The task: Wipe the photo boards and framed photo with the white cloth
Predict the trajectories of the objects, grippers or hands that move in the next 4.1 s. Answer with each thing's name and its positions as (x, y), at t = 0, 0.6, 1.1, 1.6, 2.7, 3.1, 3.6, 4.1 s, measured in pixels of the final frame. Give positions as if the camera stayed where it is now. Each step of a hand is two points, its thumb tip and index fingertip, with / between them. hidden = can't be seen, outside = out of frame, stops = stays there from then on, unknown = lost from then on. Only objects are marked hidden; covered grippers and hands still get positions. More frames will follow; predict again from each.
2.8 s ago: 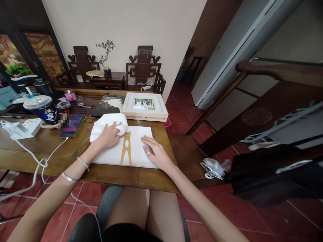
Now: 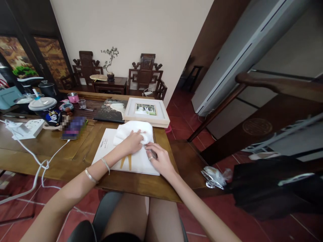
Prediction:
white cloth: (134, 134) (90, 149) (87, 157) (87, 157) (90, 167) stops
white photo board with couple portrait: (127, 153) (128, 151) (134, 165) (155, 164) (106, 123) (98, 101) (100, 92) (102, 92)
left hand: (138, 143)/(144, 142) (88, 169)/(102, 163) (87, 172)/(101, 157) (85, 173)/(92, 177) (86, 121)/(97, 120) (83, 94)/(93, 91) (105, 117)/(106, 119) (100, 115)/(101, 115)
right hand: (149, 151)/(144, 151) (127, 173)/(121, 156) (127, 196)/(122, 179) (175, 179)/(160, 165) (124, 111)/(124, 105) (120, 109)/(104, 104) (122, 102)/(107, 94) (123, 101)/(109, 93)

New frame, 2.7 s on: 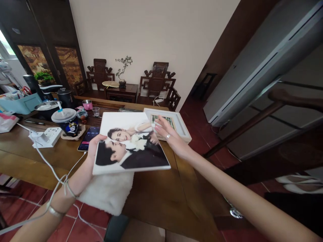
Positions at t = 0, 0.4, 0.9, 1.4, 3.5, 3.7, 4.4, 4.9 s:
white photo board with couple portrait: (130, 141) (121, 116) (122, 106) (123, 106) (125, 123) (125, 122) (124, 122) (128, 124)
dark wedding photo board: (129, 110) (126, 117) (125, 123) (122, 123) (112, 166) (112, 167) (95, 176) (132, 184)
left hand: (108, 138)/(119, 136) (106, 108)/(115, 105) (122, 129)/(122, 131) (117, 126)/(117, 126) (102, 186)/(96, 178) (102, 187)/(96, 179) (74, 190)/(72, 180) (92, 181)/(93, 171)
right hand: (152, 132)/(149, 123) (144, 126)/(127, 121) (144, 116)/(129, 108) (144, 116)/(130, 107) (134, 137)/(126, 128) (133, 136)/(127, 127) (132, 126)/(129, 124) (168, 157)/(162, 156)

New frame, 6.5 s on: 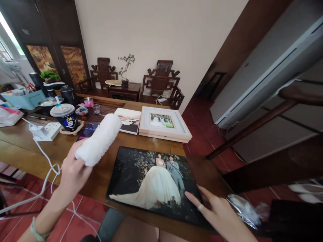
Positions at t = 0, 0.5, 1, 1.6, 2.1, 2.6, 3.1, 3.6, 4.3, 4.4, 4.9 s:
white cloth: (100, 140) (95, 142) (113, 154) (109, 148) (112, 143) (109, 179) (113, 147) (112, 168) (101, 183) (103, 182) (115, 143)
dark wedding photo board: (154, 182) (150, 179) (151, 179) (143, 175) stops
left hand: (90, 159)/(94, 158) (89, 134)/(89, 136) (116, 165)/(121, 168) (112, 162)/(120, 160) (117, 152)/(123, 151) (108, 200)/(112, 210) (116, 161)/(122, 162) (111, 187)/(119, 191) (98, 203)/(98, 215) (100, 204)/(100, 216) (120, 155)/(124, 155)
right hand: (187, 192)/(187, 191) (178, 179)/(184, 168) (170, 176)/(171, 165) (163, 175)/(162, 163) (160, 176)/(159, 160) (159, 177)/(157, 161) unknown

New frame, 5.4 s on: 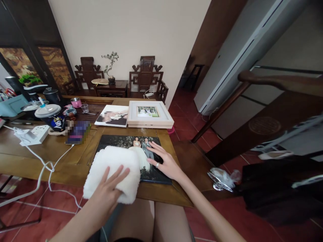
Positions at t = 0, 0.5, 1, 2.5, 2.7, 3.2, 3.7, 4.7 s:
white cloth: (114, 173) (120, 142) (123, 157) (130, 161) (131, 160) (145, 149) (117, 151) (121, 135)
left hand: (113, 194)/(120, 200) (129, 156)/(134, 154) (130, 173)/(137, 172) (140, 177)/(143, 175) (139, 177)/(144, 175) (154, 168)/(157, 165) (122, 165)/(129, 164) (128, 146)/(135, 143)
right hand: (148, 160)/(145, 148) (147, 160)/(145, 148) (151, 155)/(145, 148) (152, 155)/(146, 146) (153, 154)/(148, 145) (170, 144)/(162, 137) (151, 155)/(148, 146) (149, 157)/(146, 147)

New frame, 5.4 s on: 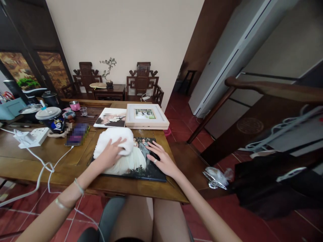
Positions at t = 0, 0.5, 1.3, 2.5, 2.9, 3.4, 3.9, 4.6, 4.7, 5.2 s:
white cloth: (114, 143) (121, 175) (96, 162) (110, 157) (110, 140) (107, 138) (119, 150) (124, 162) (124, 149) (123, 163)
left hand: (119, 154)/(126, 154) (120, 195)/(133, 195) (97, 178)/(98, 186) (111, 174)/(119, 177) (117, 152)/(121, 153) (113, 149)/(117, 150) (122, 163)/(131, 162) (128, 178)/(138, 179) (129, 162)/(137, 161) (129, 179)/(134, 180)

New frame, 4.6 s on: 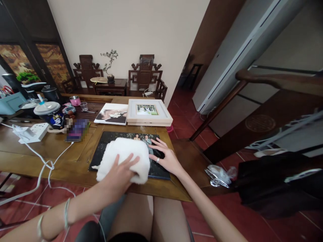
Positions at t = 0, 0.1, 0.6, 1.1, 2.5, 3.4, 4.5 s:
white cloth: (125, 159) (125, 146) (123, 160) (121, 138) (113, 144) (122, 150) (124, 167)
left hand: (128, 176)/(139, 176) (130, 159)/(137, 158) (129, 177)/(134, 177) (127, 150)/(134, 148) (115, 160)/(124, 160) (126, 166)/(133, 166) (127, 188)/(135, 190)

